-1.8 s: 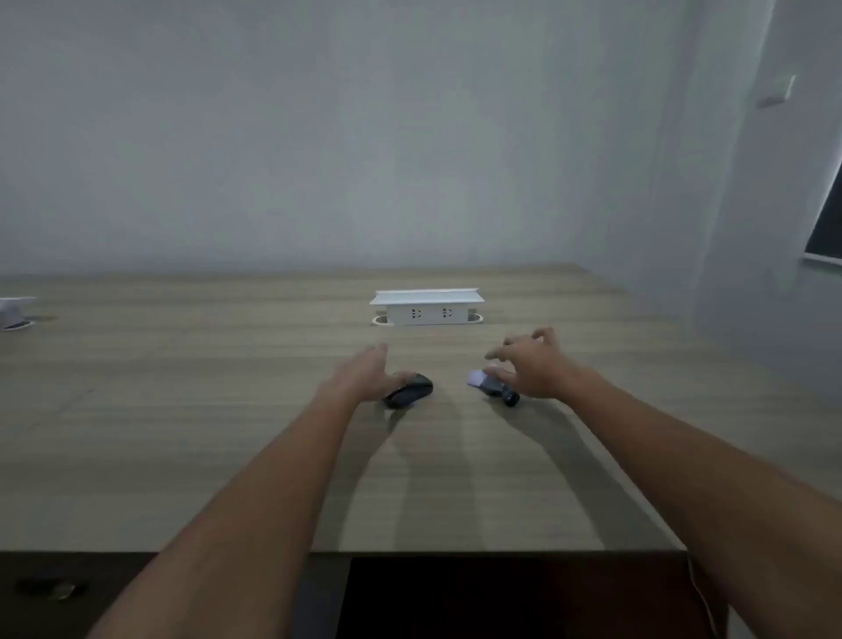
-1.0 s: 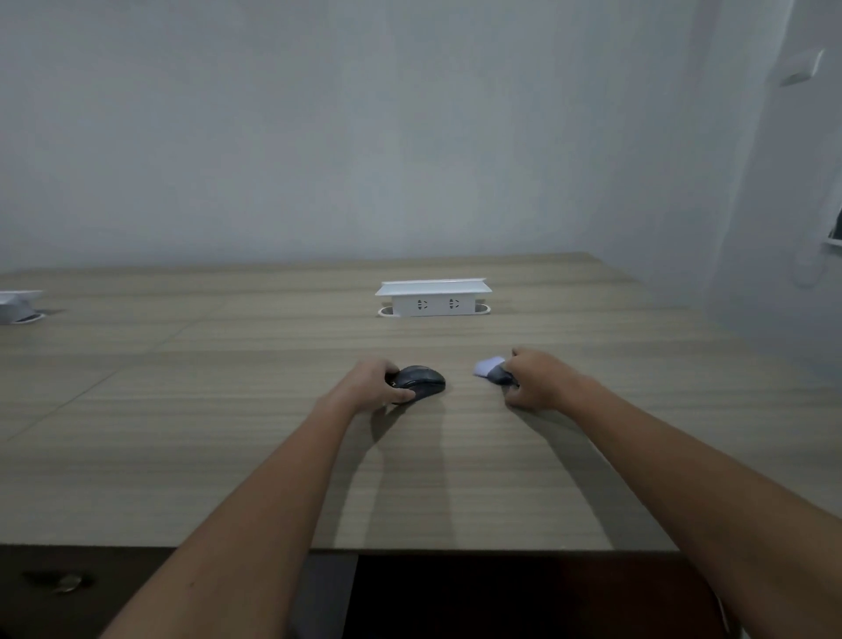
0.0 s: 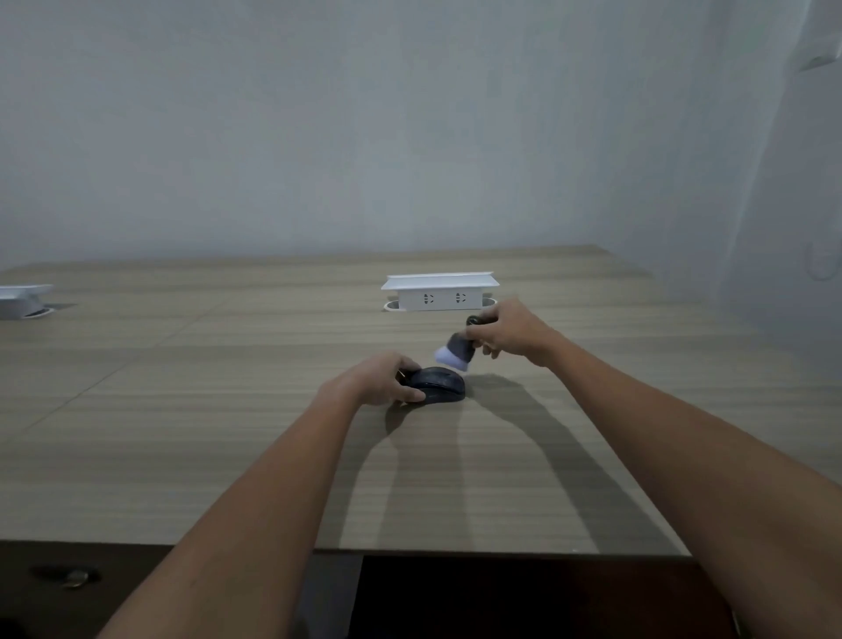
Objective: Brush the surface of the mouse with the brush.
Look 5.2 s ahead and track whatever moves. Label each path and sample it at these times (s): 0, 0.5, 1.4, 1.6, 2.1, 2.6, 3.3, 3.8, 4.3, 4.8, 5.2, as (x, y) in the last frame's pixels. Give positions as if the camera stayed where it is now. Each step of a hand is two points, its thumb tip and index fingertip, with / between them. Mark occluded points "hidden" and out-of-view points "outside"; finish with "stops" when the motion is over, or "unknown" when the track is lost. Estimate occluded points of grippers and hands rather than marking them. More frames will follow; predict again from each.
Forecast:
black brush with white bristles: (462, 345) (470, 350) (469, 351) (485, 358) (471, 361) (462, 359) (486, 361) (447, 352) (453, 350) (481, 358) (477, 357)
left hand: (422, 396)/(422, 387) (424, 396)/(423, 385) (431, 396)/(417, 390) (434, 394)/(417, 390) (435, 393)/(416, 391) (435, 393)/(414, 391) (434, 395)/(417, 392) (431, 396)/(427, 388) (432, 395)/(427, 386) (434, 395)/(426, 388) (435, 378)/(426, 384)
right hand: (470, 337)/(474, 345) (475, 343)/(480, 350) (478, 343)/(484, 352) (484, 350)/(490, 358) (478, 353)/(485, 360) (471, 349)/(479, 357) (482, 352)/(488, 360) (454, 343)/(464, 352) (462, 342)/(467, 350) (483, 348)/(486, 357) (484, 348)/(491, 359)

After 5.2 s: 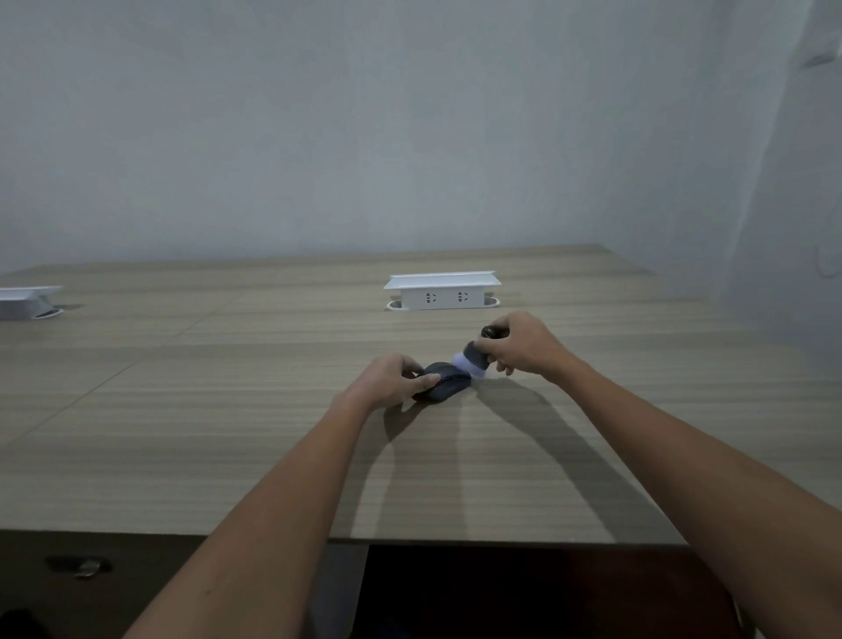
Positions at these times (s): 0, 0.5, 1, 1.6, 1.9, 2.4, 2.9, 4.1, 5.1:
black brush with white bristles: (479, 353) (502, 358) (481, 373) (479, 375) (469, 378) (492, 361) (478, 374) (469, 376) (487, 362)
left hand: (437, 374)/(428, 381) (445, 374)/(439, 383) (446, 373)/(441, 384) (445, 373)/(437, 386) (444, 372)/(438, 381) (443, 372)/(439, 382) (443, 372)/(438, 382) (444, 370)/(439, 381) (447, 358)/(440, 380)
right hand: (485, 345)/(492, 356) (503, 351)/(513, 358) (486, 362)/(492, 370) (484, 365)/(484, 373) (477, 366)/(477, 375) (492, 352)/(501, 366) (482, 362)/(490, 377) (474, 365)/(479, 377) (491, 353)/(499, 366)

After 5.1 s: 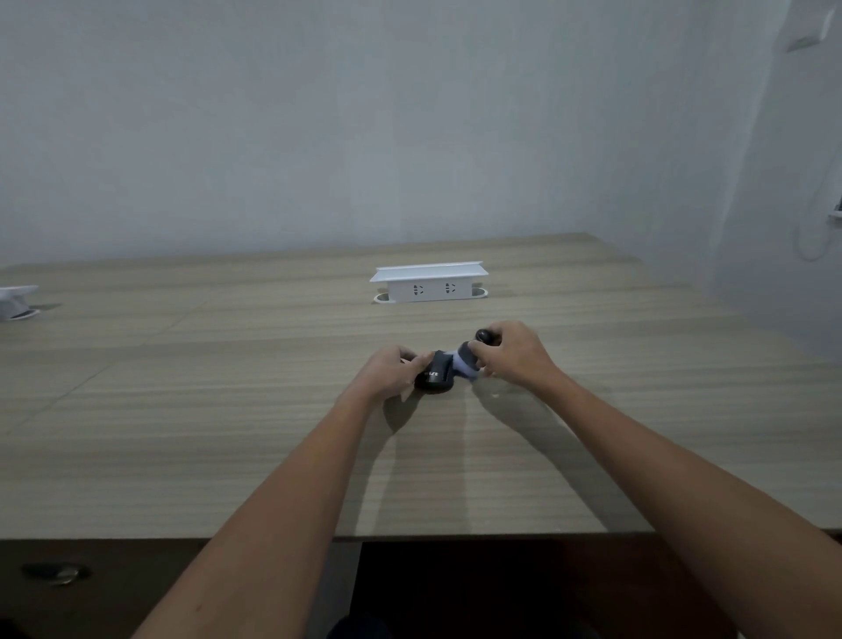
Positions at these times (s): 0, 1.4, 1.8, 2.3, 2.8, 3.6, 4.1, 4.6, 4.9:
black brush with white bristles: (472, 353) (466, 345) (465, 355) (488, 356) (479, 362) (488, 360) (460, 375) (481, 362) (478, 364)
left hand: (432, 350)/(426, 372) (429, 382)/(436, 354) (433, 381)/(433, 359) (428, 378)/(429, 362) (429, 377)/(424, 366) (430, 374)/(437, 358) stops
right hand: (476, 344)/(485, 357) (468, 336)/(486, 348) (472, 341)/(479, 352) (489, 342)/(494, 352) (484, 351)/(483, 356) (487, 351)/(488, 355) (465, 366)/(468, 372) (478, 354)/(483, 359) (473, 357)/(478, 361)

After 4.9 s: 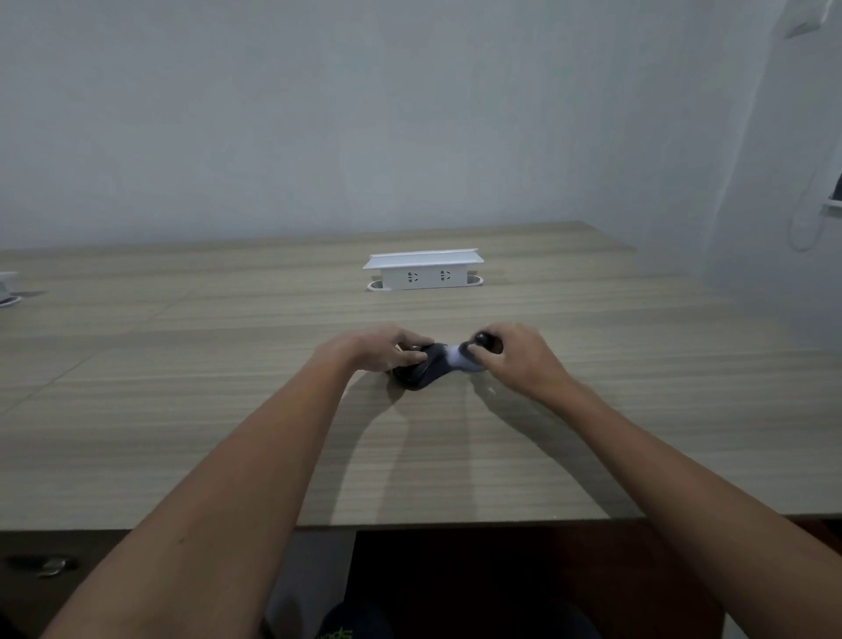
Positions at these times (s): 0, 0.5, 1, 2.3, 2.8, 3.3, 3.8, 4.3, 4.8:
black brush with white bristles: (474, 352) (454, 362) (481, 348) (462, 356) (477, 352) (463, 348) (470, 365) (463, 358) (467, 359)
left hand: (421, 358)/(430, 344) (421, 354)/(429, 344) (420, 355)/(430, 343) (420, 353)/(430, 344) (421, 352)/(430, 344) (420, 351)/(425, 348) (417, 389)/(437, 349) stops
right hand: (470, 345)/(474, 349) (459, 353)/(463, 361) (479, 341)/(493, 355) (468, 347)/(471, 348) (479, 344)/(485, 345) (470, 337)/(474, 345) (479, 357)/(478, 356) (463, 353)/(466, 351) (470, 353)/(469, 349)

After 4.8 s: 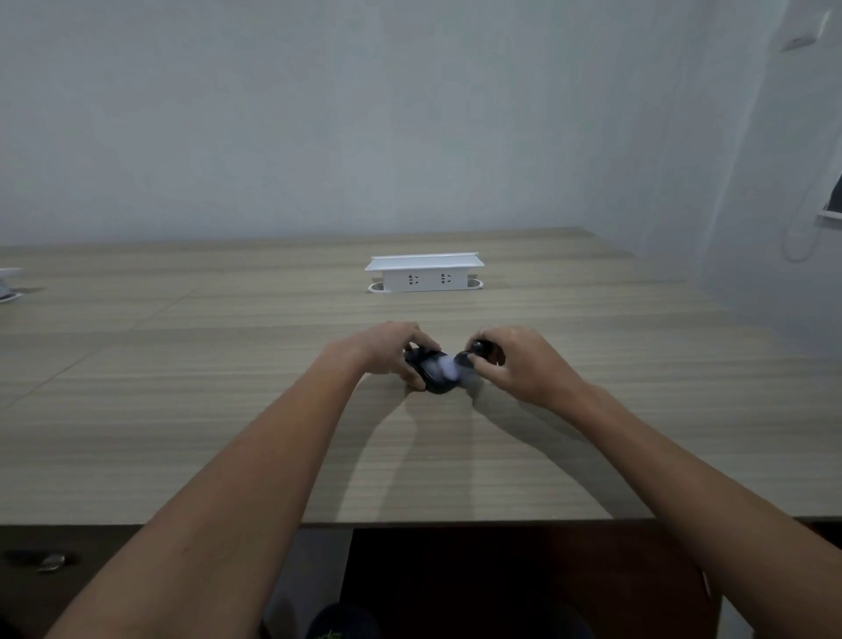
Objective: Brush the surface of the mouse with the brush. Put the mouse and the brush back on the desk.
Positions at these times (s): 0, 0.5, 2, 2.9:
black computer mouse: (433, 370) (433, 371) (426, 367) (411, 361)
black brush with white bristles: (467, 361) (463, 364) (480, 340) (479, 353)
left hand: (421, 387)/(436, 348) (422, 386)/(436, 349) (417, 377)/(417, 347) (410, 355)/(396, 345)
right hand: (471, 355)/(469, 350) (464, 366)/(461, 358) (485, 335)/(482, 336) (486, 367)/(477, 344)

